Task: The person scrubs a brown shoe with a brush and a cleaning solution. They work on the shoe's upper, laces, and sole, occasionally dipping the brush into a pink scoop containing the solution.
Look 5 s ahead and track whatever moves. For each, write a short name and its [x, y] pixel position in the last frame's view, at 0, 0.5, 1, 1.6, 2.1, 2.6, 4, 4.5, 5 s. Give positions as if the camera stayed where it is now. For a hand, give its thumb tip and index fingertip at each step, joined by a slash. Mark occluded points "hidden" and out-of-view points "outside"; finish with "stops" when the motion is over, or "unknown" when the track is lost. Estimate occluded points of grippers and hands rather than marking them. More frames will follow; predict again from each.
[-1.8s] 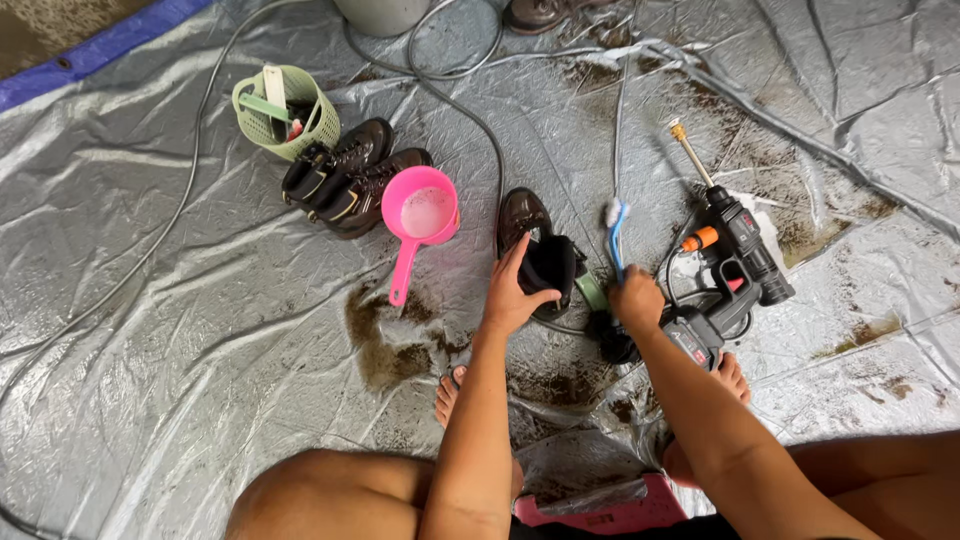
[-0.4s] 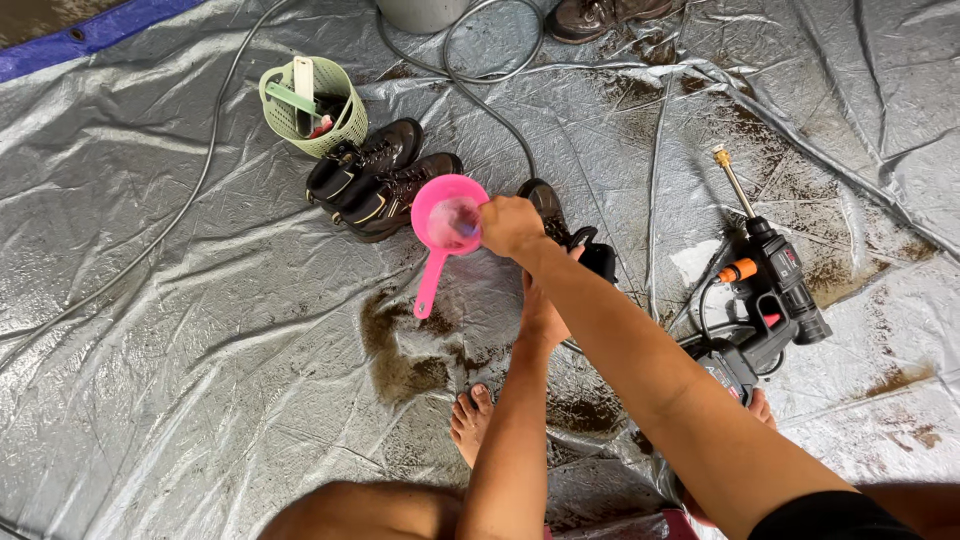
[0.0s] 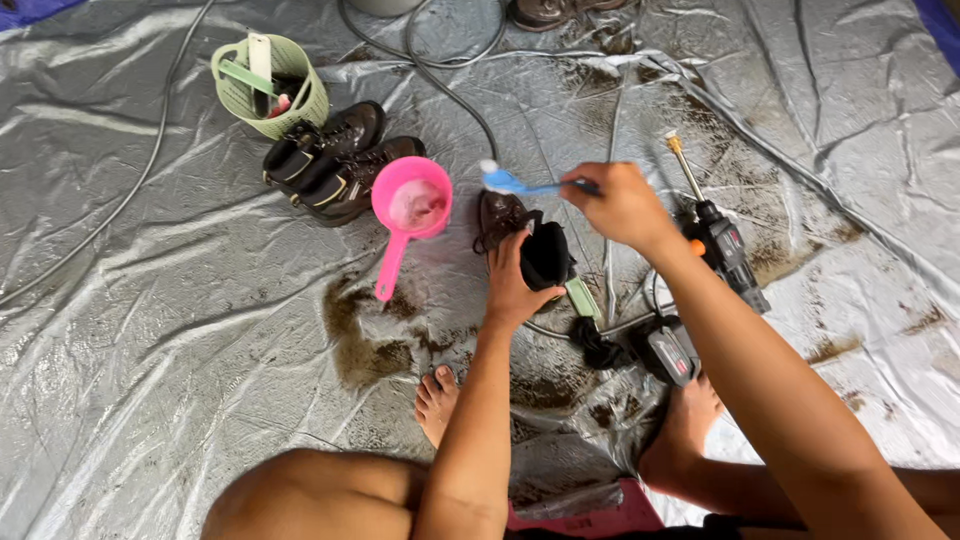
brown lace-up shoe: [522, 243] [519, 241] [515, 238] [516, 247] [531, 230] [530, 234] [542, 232] stops
blue long-handled brush: [535, 186] hidden hidden hidden hidden hidden hidden [582, 245] [634, 282]
left hand: [570, 294]/[531, 228] [563, 308]/[540, 233] [552, 302]/[531, 228] [556, 305]/[537, 238] [557, 298]/[553, 234] [560, 297]/[546, 228] [587, 290]/[567, 223] [588, 296]/[569, 227] [582, 296]/[555, 223]
right hand: [569, 201]/[564, 192] [537, 256]/[538, 247] [535, 269]/[534, 266] [545, 269]/[546, 256] [550, 251]/[556, 245] [547, 264]/[554, 256] [575, 276]/[586, 278] [590, 244]/[598, 235] [668, 262]/[660, 261]

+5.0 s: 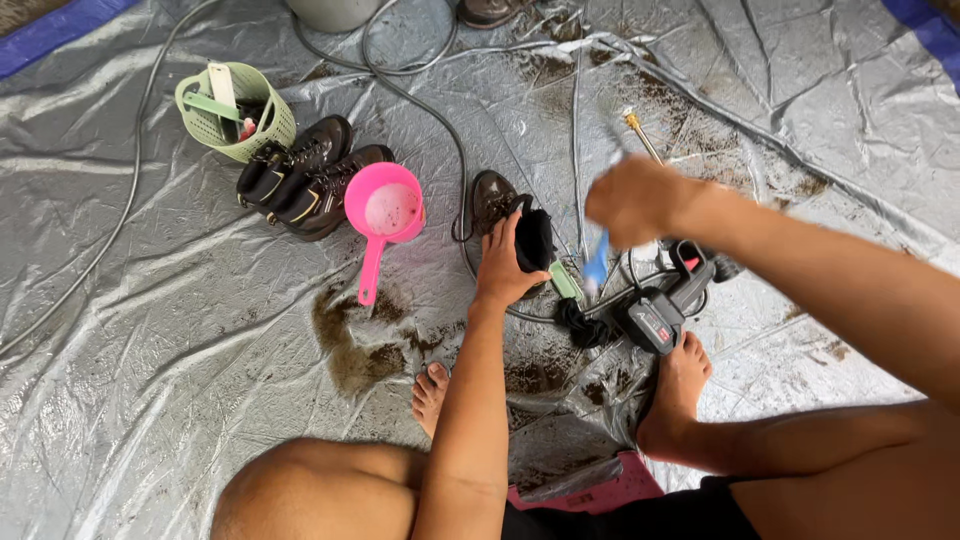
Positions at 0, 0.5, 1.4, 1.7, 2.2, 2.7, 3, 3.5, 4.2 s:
blue long-handled brush: [598, 258] [573, 255] [525, 228] [442, 167] [392, 206] [506, 184] [517, 192] [534, 203] [555, 218]
left hand: [553, 278]/[518, 212] [549, 280]/[517, 212] [541, 276]/[502, 213] [547, 284]/[508, 217] [539, 258]/[512, 219] [549, 285]/[507, 213] [554, 275]/[523, 206] [556, 284]/[529, 206] [570, 271]/[545, 203]
right hand: [627, 234]/[621, 235] [598, 239]/[598, 244] [546, 212]/[549, 220] [465, 171]/[474, 173] [396, 210]/[404, 206] [529, 180]/[534, 173] [527, 231]/[526, 230] [528, 220]/[540, 234] [580, 223]/[566, 231]

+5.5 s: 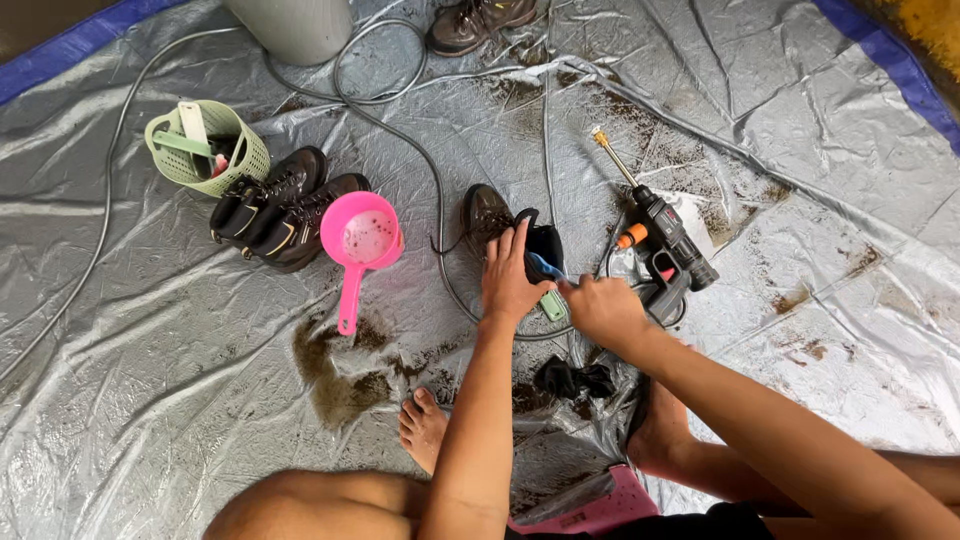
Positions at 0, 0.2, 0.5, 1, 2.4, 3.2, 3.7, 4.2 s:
brown lace-up shoe: [509, 234] [505, 239] [465, 217] [487, 211] [458, 213] [434, 207] [438, 204] [456, 202]
blue long-handled brush: [554, 272] [563, 243] [535, 242] [538, 267] [514, 261] [503, 270] [491, 219] [505, 225]
left hand: [557, 292]/[527, 225] [553, 286]/[533, 227] [517, 271]/[504, 217] [514, 282]/[519, 228] [503, 289]/[492, 232] [483, 284]/[461, 224] [488, 275]/[470, 220] [496, 280]/[489, 224]
right hand: [580, 309]/[568, 302] [596, 271]/[579, 261] [569, 284]/[548, 262] [558, 307]/[541, 291] [530, 269]/[529, 274] [545, 281]/[543, 283] [521, 252]/[511, 237] [538, 244]/[544, 249]

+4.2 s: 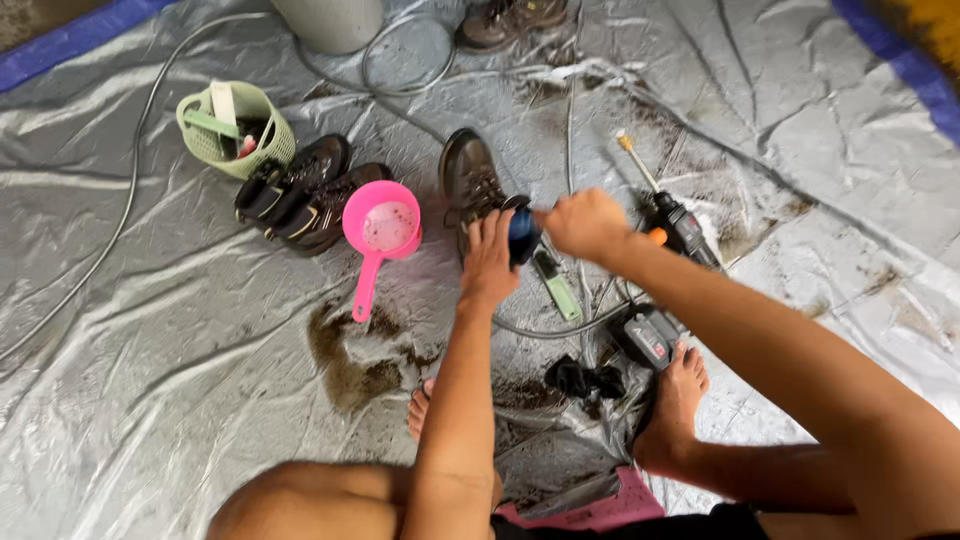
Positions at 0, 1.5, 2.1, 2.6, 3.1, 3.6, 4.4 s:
brown lace-up shoe: [482, 197] [472, 231] [472, 234] [466, 237] [470, 234] [476, 218] [496, 200]
blue long-handled brush: [531, 220] [506, 246] [514, 249] [508, 264] [505, 254] [509, 226] [546, 225]
left hand: [516, 275]/[513, 219] [525, 270]/[479, 218] [528, 263]/[480, 221] [521, 269]/[475, 232] [515, 267]/[476, 229] [518, 252]/[483, 205] [527, 266]/[517, 206]
right hand: [563, 241]/[568, 247] [515, 244]/[517, 248] [529, 244]/[532, 247] [525, 265]/[532, 268] [520, 242]/[526, 243] [531, 230]/[538, 233] [577, 229]/[581, 232]

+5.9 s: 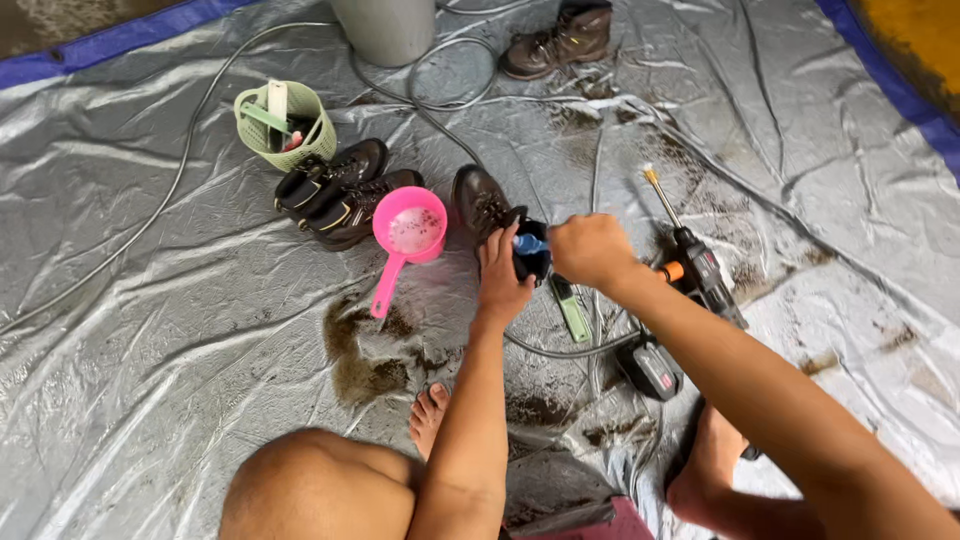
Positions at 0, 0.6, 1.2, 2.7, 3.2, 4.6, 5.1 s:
brown lace-up shoe: [498, 220] [521, 214] [523, 214] [507, 222] [517, 214] [500, 240] [499, 240]
blue long-handled brush: [537, 245] [556, 259] [554, 269] [559, 245] [560, 262] [521, 262] [531, 277]
left hand: [536, 286]/[520, 223] [553, 284]/[539, 222] [546, 286]/[533, 226] [542, 276]/[530, 229] [543, 269]/[541, 227] [526, 275]/[489, 231] [522, 283]/[498, 232]
right hand: [559, 253]/[562, 257] [565, 274]/[574, 279] [572, 274]/[572, 275] [576, 242]/[577, 246] [585, 276]/[591, 279] [545, 290]/[544, 286] [555, 312]/[550, 299]

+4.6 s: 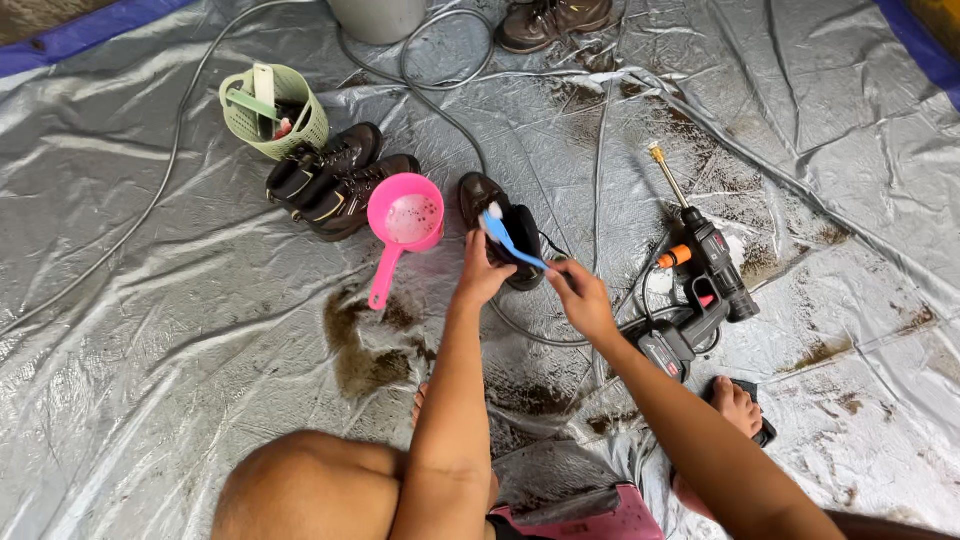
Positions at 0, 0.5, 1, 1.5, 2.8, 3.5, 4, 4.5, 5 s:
brown lace-up shoe: [499, 228] [498, 229] [497, 226] [495, 233] [488, 230] [500, 217] [504, 226] [522, 228] [525, 227]
blue long-handled brush: [521, 252] [532, 267] [574, 202] [590, 216] stops
pale green scrub brush: [572, 293] [572, 293] [572, 293] [572, 293] [485, 208] [479, 204] [474, 200] [569, 249] [569, 267]
left hand: [527, 264]/[488, 219] [523, 272]/[496, 221] [536, 249]/[497, 213] [503, 265]/[488, 222] [507, 258]/[486, 225] [504, 245]/[490, 229] [553, 288]/[492, 228] [548, 300]/[530, 223] [559, 298]/[538, 229]
right hand: [546, 279]/[546, 275] [558, 302]/[552, 289] [586, 239]/[591, 224] [590, 257]/[598, 252] [489, 233]/[494, 203] [409, 236]/[417, 233] [485, 225]/[477, 204] [577, 278]/[569, 260] [572, 289]/[563, 272]

